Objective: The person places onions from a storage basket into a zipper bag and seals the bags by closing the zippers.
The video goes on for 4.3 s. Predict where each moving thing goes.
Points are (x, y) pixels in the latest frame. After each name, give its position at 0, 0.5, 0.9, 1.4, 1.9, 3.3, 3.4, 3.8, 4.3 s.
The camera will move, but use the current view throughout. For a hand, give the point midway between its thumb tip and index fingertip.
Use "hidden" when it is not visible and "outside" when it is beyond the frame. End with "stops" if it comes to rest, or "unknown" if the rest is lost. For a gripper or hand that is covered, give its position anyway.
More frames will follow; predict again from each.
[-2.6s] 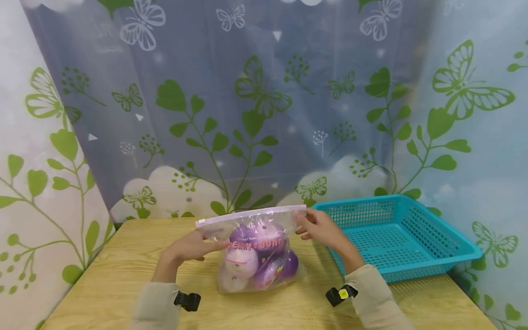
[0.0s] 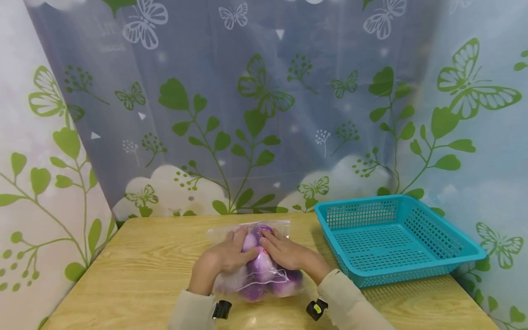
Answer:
left hand: (254, 234) (255, 233) (256, 229) (253, 228) (251, 232) (248, 239) (248, 238) (245, 236) (241, 232)

